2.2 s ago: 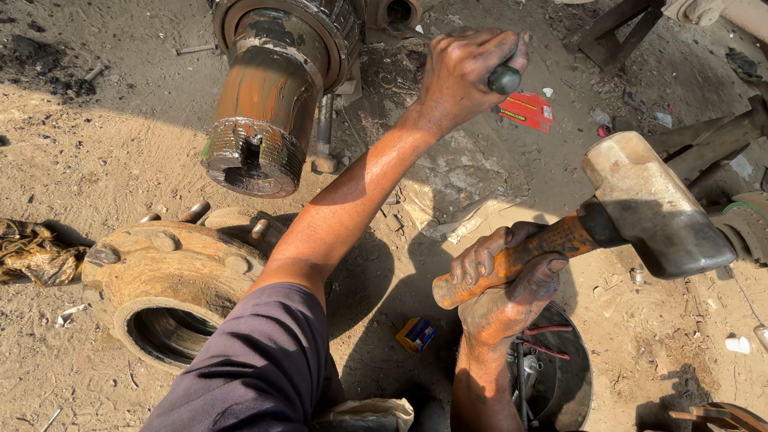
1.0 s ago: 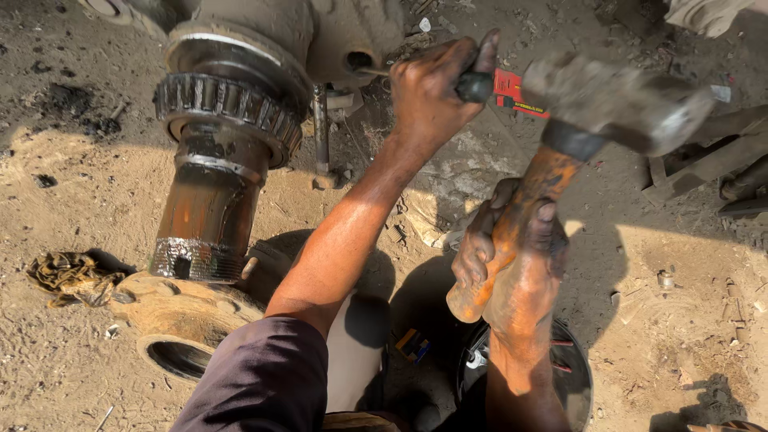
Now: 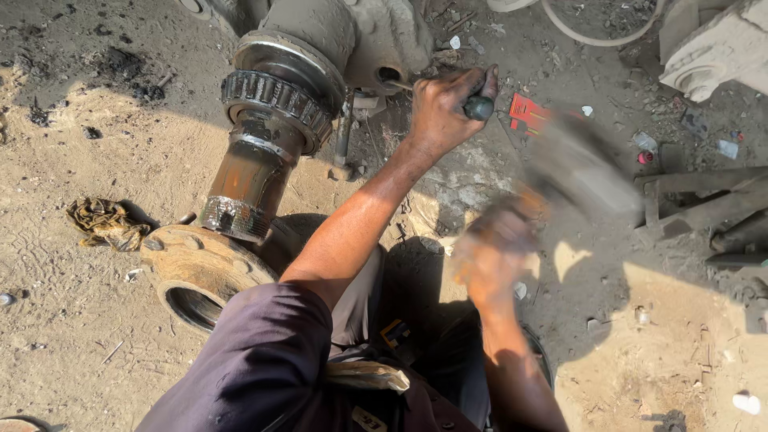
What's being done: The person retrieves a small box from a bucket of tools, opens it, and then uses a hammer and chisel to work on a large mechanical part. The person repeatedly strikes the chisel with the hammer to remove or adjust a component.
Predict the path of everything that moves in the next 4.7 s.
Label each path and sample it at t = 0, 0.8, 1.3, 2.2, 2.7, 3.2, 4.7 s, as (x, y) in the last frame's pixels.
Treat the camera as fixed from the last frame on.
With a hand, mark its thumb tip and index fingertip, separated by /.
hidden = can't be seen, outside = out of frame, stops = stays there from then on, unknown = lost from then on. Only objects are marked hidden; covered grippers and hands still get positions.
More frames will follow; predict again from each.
sledge hammer with orange handle: (550, 190) (735, 251) (736, 261) (608, 320) (540, 299) (527, 289) (521, 241)
screwdriver-style chisel with dark green handle: (475, 107) (469, 107) (462, 116) (472, 152) (452, 132) (449, 125) (458, 129)
left hand: (493, 89)/(484, 81) (478, 84)/(478, 88) (474, 91)/(467, 96) (491, 129)/(477, 145) (472, 112)/(461, 118) (468, 100)/(458, 114) (470, 107)/(466, 112)
right hand: (529, 223)/(495, 223) (664, 299)/(592, 262) (655, 316)/(613, 274) (585, 352)/(535, 321) (530, 340)/(491, 319) (515, 329)/(479, 312) (508, 281)/(472, 272)

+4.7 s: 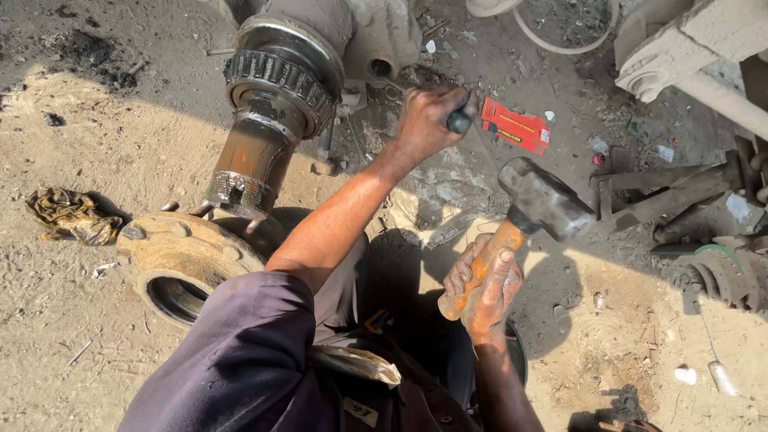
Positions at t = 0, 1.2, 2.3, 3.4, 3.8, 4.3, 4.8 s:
sledge hammer with orange handle: (522, 221) (489, 225) (506, 177) (502, 214) (514, 226) (508, 228) (503, 220)
screwdriver-style chisel with dark green handle: (456, 120) (464, 115) (456, 91) (444, 136) (453, 117) (451, 118) (456, 105)
left hand: (468, 99)/(464, 105) (459, 109)/(464, 101) (470, 71)/(460, 78) (454, 110)/(457, 114) (463, 102)/(464, 104) (463, 105)/(465, 102) (468, 86)/(467, 89)
right hand: (513, 257)/(474, 253) (486, 257)/(451, 258) (504, 223)/(473, 223) (498, 247)/(462, 255) (508, 262)/(471, 262) (504, 264)/(466, 261) (498, 257)/(462, 256)

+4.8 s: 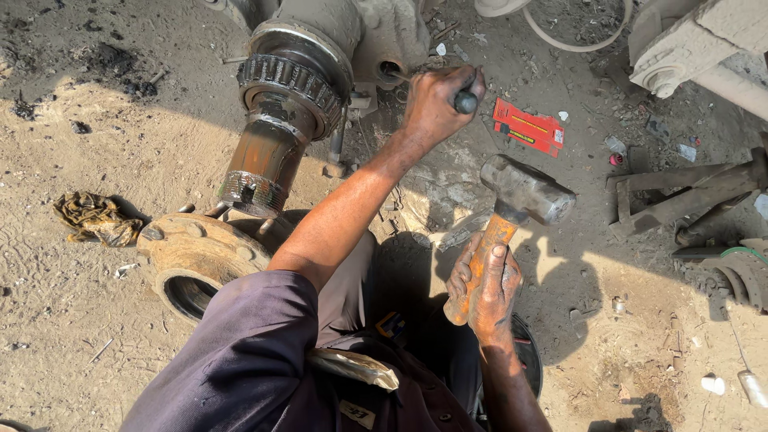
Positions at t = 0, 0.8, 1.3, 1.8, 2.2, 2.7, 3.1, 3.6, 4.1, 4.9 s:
sledge hammer with orange handle: (509, 214) (501, 212) (541, 115) (556, 80) (741, 192) (739, 217) (717, 210) (750, 151) (694, 150) (688, 243)
screwdriver-style chisel with dark green handle: (463, 101) (469, 79) (481, 56) (483, 50) (481, 52) (480, 64) (476, 61) (466, 69) (473, 75) (455, 86)
left hand: (475, 82)/(474, 85) (476, 67)/(480, 62) (484, 56)/(486, 29) (484, 58)/(484, 30) (483, 50)/(485, 29) (482, 56)/(483, 42) (481, 55)/(482, 43) (478, 51)/(473, 44) (481, 62)/(476, 53) (469, 67)/(461, 68)
right hand: (504, 250)/(469, 249) (497, 247)/(462, 243) (545, 166)/(510, 179) (585, 147)/(551, 157) (669, 175)/(626, 187) (704, 182)/(651, 186) (726, 184)/(674, 181) (679, 215)/(628, 214) (578, 208)/(543, 209) (622, 229)/(577, 209)

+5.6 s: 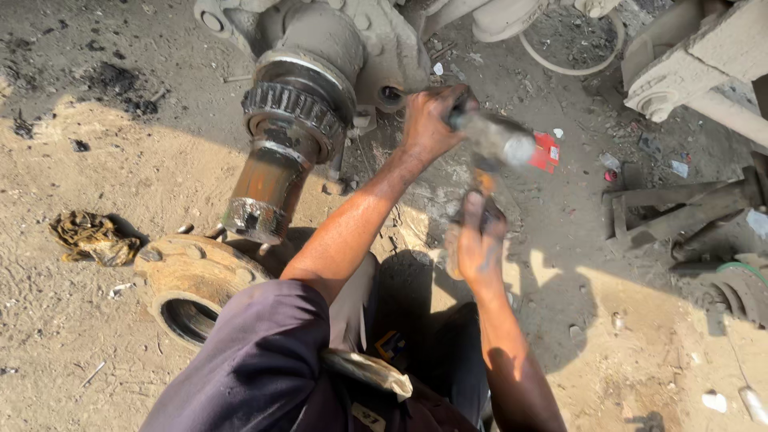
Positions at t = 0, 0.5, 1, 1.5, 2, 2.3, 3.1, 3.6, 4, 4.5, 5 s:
sledge hammer with orange handle: (486, 163) (476, 172) (533, 249) (509, 249) (503, 243) (498, 240) (495, 240) (661, 208) (538, 145) (497, 155) (494, 163)
screwdriver-style chisel with dark green handle: (455, 118) (445, 127) (466, 161) (458, 119) (462, 112) (458, 111) (461, 107) (463, 97) (453, 112) (458, 115) (443, 140)
left hand: (471, 108)/(460, 106) (463, 120)/(456, 114) (475, 145)/(474, 148) (470, 109)/(473, 106) (471, 102)/(473, 98) (472, 102)/(471, 98) (471, 98)/(471, 91) (469, 90)/(468, 85) (466, 82)/(461, 83) (469, 93)/(464, 92) (455, 116)/(453, 113)
right hand: (491, 213)/(482, 204) (491, 214)/(468, 217) (520, 285)/(485, 272) (501, 283)/(470, 277) (494, 278)/(463, 273) (492, 274)/(460, 269) (489, 273)/(458, 270) (624, 266)/(568, 236) (534, 195)/(511, 194) (493, 204)/(473, 215) (486, 204)/(459, 216)

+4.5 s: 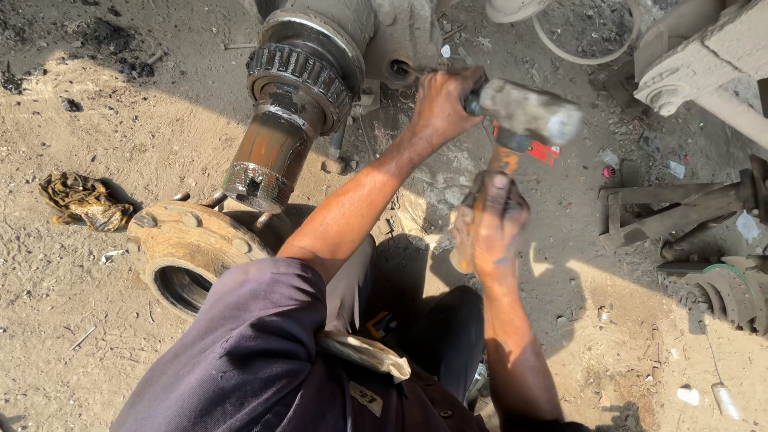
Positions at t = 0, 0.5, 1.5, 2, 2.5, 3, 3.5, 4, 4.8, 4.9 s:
sledge hammer with orange handle: (512, 142) (508, 152) (546, 234) (518, 227) (535, 167) (519, 162) (549, 218) (584, 270) (492, 255) (489, 253)
screwdriver-style chisel with dark green handle: (472, 103) (455, 127) (469, 124) (466, 104) (483, 81) (488, 96) (471, 115) (468, 124) (464, 143) (464, 140)
left hand: (485, 82)/(480, 79) (469, 103)/(467, 100) (484, 108)/(482, 108) (487, 84)/(478, 90) (491, 67)/(490, 65) (497, 86)/(499, 71) (477, 104)/(488, 92) (478, 112)/(481, 110) (481, 132)/(478, 128) (483, 127)/(476, 127)
right hand: (506, 190)/(484, 202) (497, 191)/(468, 204) (533, 266)/(495, 258) (510, 259)/(475, 256) (525, 220)/(490, 211) (512, 207)/(484, 208) (530, 233)/(510, 210) (546, 271)/(517, 249) (489, 282)/(453, 281) (485, 281)/(450, 281)

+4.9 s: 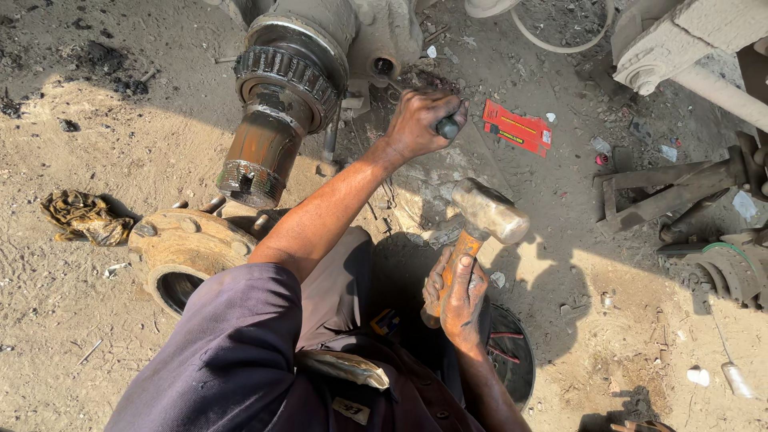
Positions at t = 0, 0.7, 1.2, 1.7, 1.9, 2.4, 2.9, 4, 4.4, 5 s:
sledge hammer with orange handle: (475, 233) (462, 218) (558, 275) (522, 221) (497, 221) (492, 225) (486, 192) (471, 137) (485, 193) (495, 225)
screwdriver-style chisel with dark green handle: (445, 126) (439, 124) (433, 128) (434, 125) (451, 129) (451, 93) (458, 80) (438, 102) (445, 118) (461, 121)
left hand: (462, 112)/(455, 112) (454, 106)/(447, 109) (447, 105)/(442, 110) (445, 100)/(439, 106) (459, 107)/(456, 113) (458, 78)/(461, 77) (463, 67)/(463, 64) (457, 97)/(449, 81) (451, 108)/(449, 103) (462, 104)/(468, 105)
right hand: (472, 259)/(440, 263) (458, 241)/(429, 245) (501, 255)/(476, 239) (498, 245)/(471, 231) (484, 249)/(456, 241) (480, 252)/(454, 249) (476, 214)/(448, 220) (464, 173)/(442, 192) (479, 219)/(449, 225) (489, 252)/(459, 254)

